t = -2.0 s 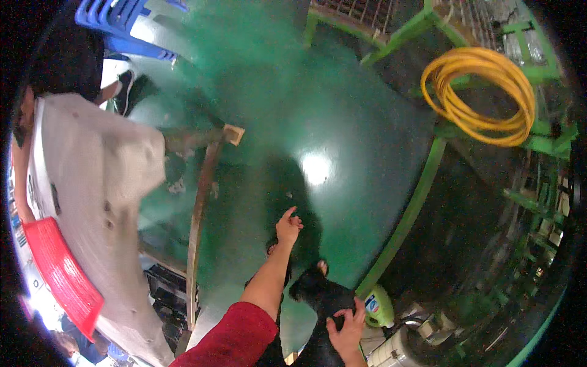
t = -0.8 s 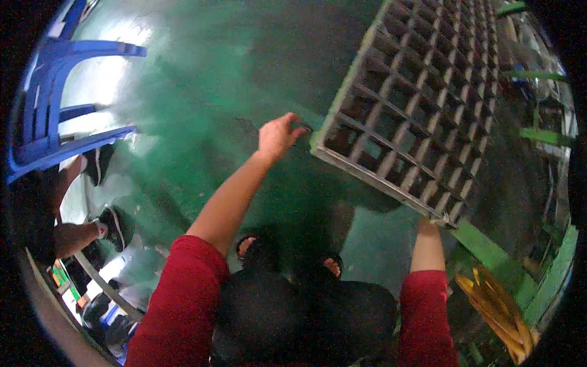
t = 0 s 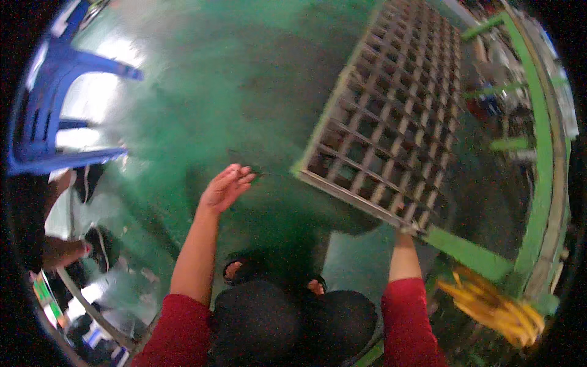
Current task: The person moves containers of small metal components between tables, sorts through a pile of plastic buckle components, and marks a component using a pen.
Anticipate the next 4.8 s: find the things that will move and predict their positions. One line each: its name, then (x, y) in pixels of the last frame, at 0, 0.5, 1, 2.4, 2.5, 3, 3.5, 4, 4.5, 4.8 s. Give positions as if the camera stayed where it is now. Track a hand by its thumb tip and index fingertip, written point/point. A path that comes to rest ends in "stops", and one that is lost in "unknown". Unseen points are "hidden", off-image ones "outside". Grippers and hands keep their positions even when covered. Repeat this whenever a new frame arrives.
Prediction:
left hand: (232, 173)/(238, 164) (202, 131)/(213, 130) (193, 138)/(197, 135) unknown
right hand: (401, 206)/(401, 206) (394, 201)/(394, 202) (340, 169)/(343, 171) outside outside unknown

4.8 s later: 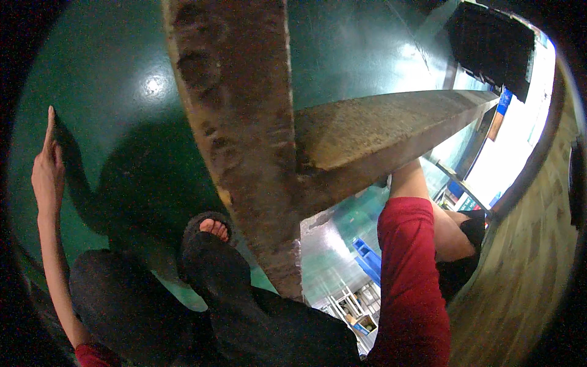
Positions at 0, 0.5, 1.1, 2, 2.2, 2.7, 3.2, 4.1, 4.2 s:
left hand: (53, 146)/(52, 111) (70, 144)/(59, 104) unknown
right hand: (394, 113)/(402, 109) (382, 139)/(386, 139) unknown

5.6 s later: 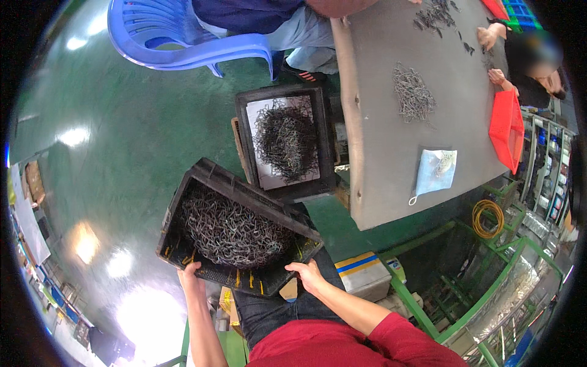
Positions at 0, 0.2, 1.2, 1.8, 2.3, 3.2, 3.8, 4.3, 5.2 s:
black crate with yellow marks, holding metal hooks: (238, 229) (226, 239) (185, 239) (262, 160) (279, 145) (282, 138) (234, 141) hidden hidden
gray crate with white liner, holding metal hooks: (286, 142) (286, 142) (279, 183) (375, 271) (379, 268) (306, 242) (287, 157) (285, 148) (295, 152)
left hand: (196, 266)/(190, 252) (192, 275)/(185, 258) (154, 270)/(149, 259) (211, 169)/(208, 153) (241, 136)/(241, 122) (259, 163)/(250, 149) (251, 81)/(256, 93) (257, 79)/(255, 98) (198, 229)/(193, 228)
right hand: (287, 267)/(291, 259) (277, 272)/(279, 266) (318, 255)/(318, 253) (350, 329)/(351, 323) (352, 325)/(352, 314) (323, 317)/(333, 302) (291, 225)/(294, 225) (290, 218)/(293, 219) (413, 174)/(426, 154)

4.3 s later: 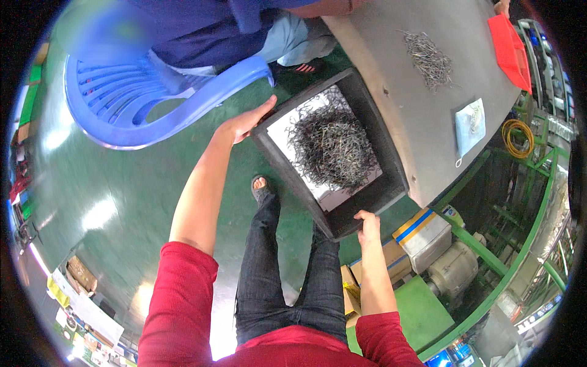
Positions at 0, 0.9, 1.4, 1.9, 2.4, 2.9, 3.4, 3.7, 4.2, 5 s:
red perforated plastic basket: (510, 53) (510, 53) (510, 53) (510, 53) (510, 53) (510, 53) (510, 53) (502, 59) (485, 57) (498, 29)
gray crate with white liner, holding metal hooks: (330, 153) (363, 162) stops
light blue printed pouch: (471, 127) (475, 114) (484, 107) (484, 107) (484, 107) (484, 107) (482, 108) (442, 114) (439, 113) (487, 114)
tangled pile of metal hooks: (428, 60) (428, 60) (428, 60) (422, 70) (372, 174) hidden hidden hidden hidden hidden
left hand: (272, 97)/(275, 115) (272, 259)/(266, 260) (396, 63)/(393, 49) (416, 46)/(412, 40) (352, 161)/(351, 153) (342, 211)/(340, 203) (437, 144)/(431, 129) (441, 122)/(423, 113) (436, 121)/(415, 113) (489, 68)/(465, 62)
right hand: (357, 214)/(359, 214) (453, 131)/(458, 108) (448, 74)/(447, 59) (432, 77)/(431, 60) (389, 175)/(382, 159) (387, 178)/(384, 156) (492, 101)/(499, 83) (517, 98)/(528, 97) (507, 98)/(502, 96) (541, 73)/(526, 38)

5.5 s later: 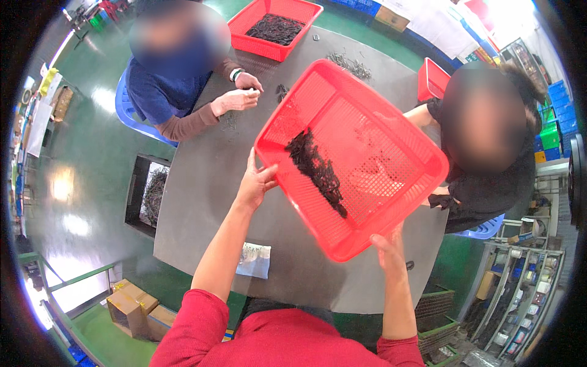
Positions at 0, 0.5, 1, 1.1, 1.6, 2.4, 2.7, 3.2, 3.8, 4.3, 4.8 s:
red perforated plastic basket: (350, 158) (354, 29) outside outside outside (359, 281) (369, 291) (365, 303) stops
left hand: (273, 164)/(254, 150) (286, 202)/(268, 175) (290, 216)/(272, 179) unknown
right hand: (371, 235)/(394, 197) (366, 55)/(405, 47) (311, 9)/outside (305, 9)/outside (302, 18)/outside (375, 326)/(380, 303) (379, 326)/(380, 314) (424, 268)/(426, 262) (328, 162)/(328, 158) (331, 170)/(333, 169) (322, 188)/(326, 184)

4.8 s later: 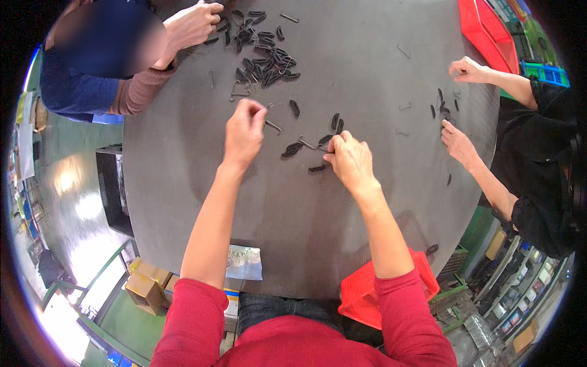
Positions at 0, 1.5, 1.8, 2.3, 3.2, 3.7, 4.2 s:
small bundle of metal hooks: hidden (226, 161) (224, 163) (211, 178) (195, 188) (189, 189) (193, 198)
left hand: (265, 113)/(261, 111) (209, 147)/(227, 142) (206, 151)/(224, 145) (195, 168)/(208, 162) (180, 180)/(194, 171) (175, 179)/(189, 169) (178, 190)/(191, 181)
right hand: (328, 155)/(334, 150) (254, 114)/(255, 109) (253, 98)/(257, 83) (233, 101)/(223, 83) (213, 152)/(210, 147) (197, 158)/(197, 153) (218, 154)/(218, 150)

